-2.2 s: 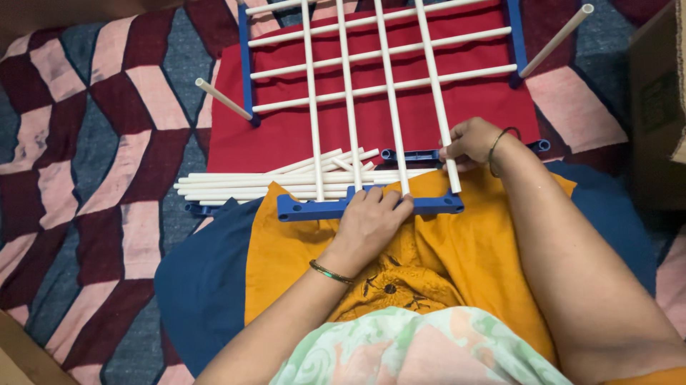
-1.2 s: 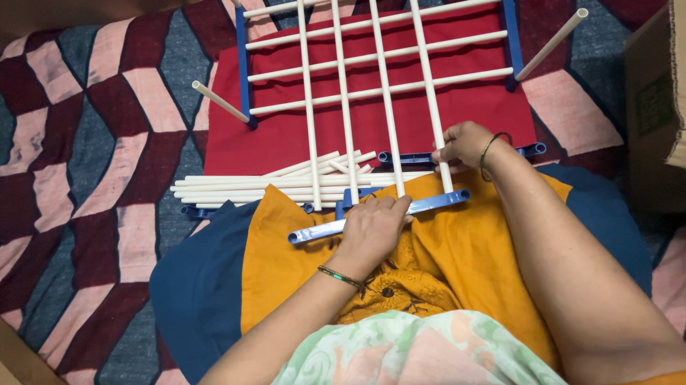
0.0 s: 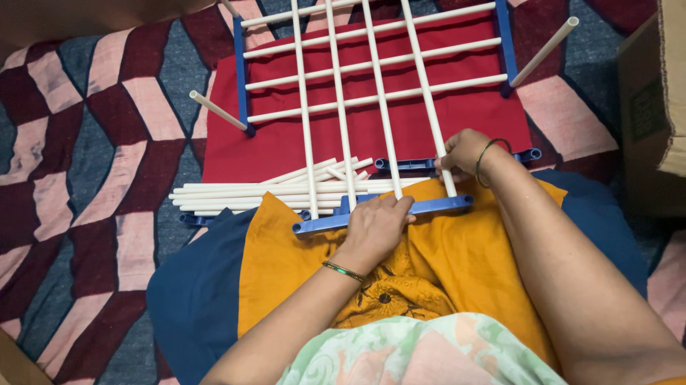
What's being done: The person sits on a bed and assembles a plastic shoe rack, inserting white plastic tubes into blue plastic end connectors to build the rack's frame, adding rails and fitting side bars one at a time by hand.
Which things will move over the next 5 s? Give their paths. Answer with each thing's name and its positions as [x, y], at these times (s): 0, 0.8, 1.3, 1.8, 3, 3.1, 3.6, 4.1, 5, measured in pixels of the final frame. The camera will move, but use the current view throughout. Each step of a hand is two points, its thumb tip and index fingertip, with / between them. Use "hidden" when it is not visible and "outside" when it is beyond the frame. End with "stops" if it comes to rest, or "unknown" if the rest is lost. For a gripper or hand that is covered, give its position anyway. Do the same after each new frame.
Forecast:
blue plastic end connector bar: [383, 215] [380, 212] [381, 209] [380, 214] [384, 234] [385, 235] [380, 232] [381, 232] [384, 226]
rack panel of four white tubes: [361, 101] [360, 92] [359, 89] [360, 97] [370, 114] stops
left hand: [415, 218]/[407, 205] [441, 217]/[423, 205] [444, 213]/[422, 204] [423, 231]/[406, 208] [408, 243]/[398, 227] [414, 246]/[401, 227] [415, 239]/[397, 228] [412, 237]/[399, 225] [414, 232]/[401, 221]
right hand: [436, 164]/[438, 164] [426, 130]/[426, 142] [427, 129]/[428, 139] [426, 133]/[429, 139] [407, 182]/[416, 164] [407, 182]/[415, 163] [401, 174]/[404, 156] [401, 175]/[405, 156] [405, 177]/[412, 167]

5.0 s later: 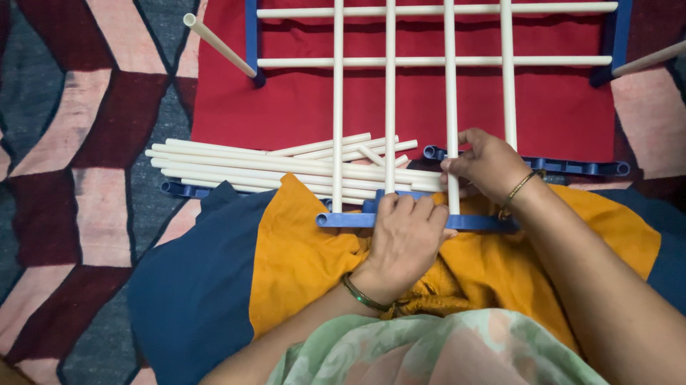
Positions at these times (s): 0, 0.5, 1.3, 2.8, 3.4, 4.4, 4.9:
blue plastic end connector bar: [418, 221] [421, 216] [428, 217] [431, 216] [431, 215] [431, 209] [438, 201]
rack panel of four white tubes: [420, 71] [422, 58] [424, 63] [425, 60] [426, 57] [427, 45] [429, 48]
left hand: [454, 233]/[440, 219] [374, 227]/[372, 208] [389, 229]/[380, 213] [394, 223]/[389, 213] [388, 220]/[391, 210] [392, 215]/[342, 169] [357, 191]/[361, 193]
right hand: [445, 161]/[451, 147] [449, 150]/[468, 118] [394, 180]/[406, 154] [393, 183]/[400, 171] [395, 178]/[404, 174] [352, 161]/[366, 140] [351, 162]/[362, 143]

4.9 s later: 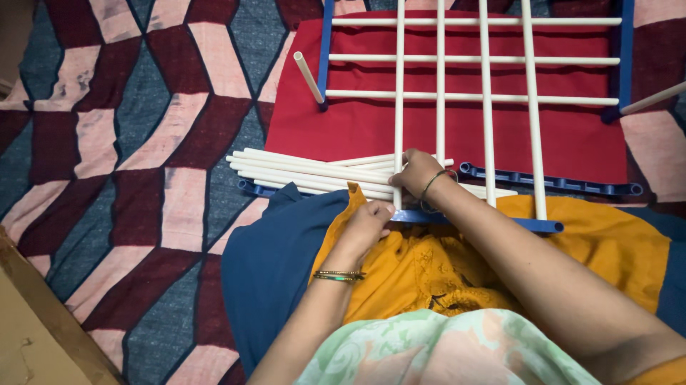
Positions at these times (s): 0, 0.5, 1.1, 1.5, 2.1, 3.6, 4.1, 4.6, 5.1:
rack panel of four white tubes: [463, 90] [463, 91] [469, 91] [474, 94] [473, 91] [478, 91] [470, 90] [471, 93] [472, 98]
left hand: [393, 208]/[396, 211] [390, 206]/[399, 209] [396, 206]/[403, 203] [399, 207]/[405, 203] [364, 191]/[389, 191] [353, 183]/[373, 169] [504, 238]/[530, 223] [471, 260]/[474, 262] [428, 231]/[425, 220]
right hand: [391, 181]/[400, 166] [388, 179]/[398, 163] [394, 181]/[405, 165] [395, 184]/[405, 176] [396, 124]/[397, 141] [440, 121]/[454, 116] [432, 120]/[427, 129] [433, 124]/[438, 134] [433, 126]/[438, 138]

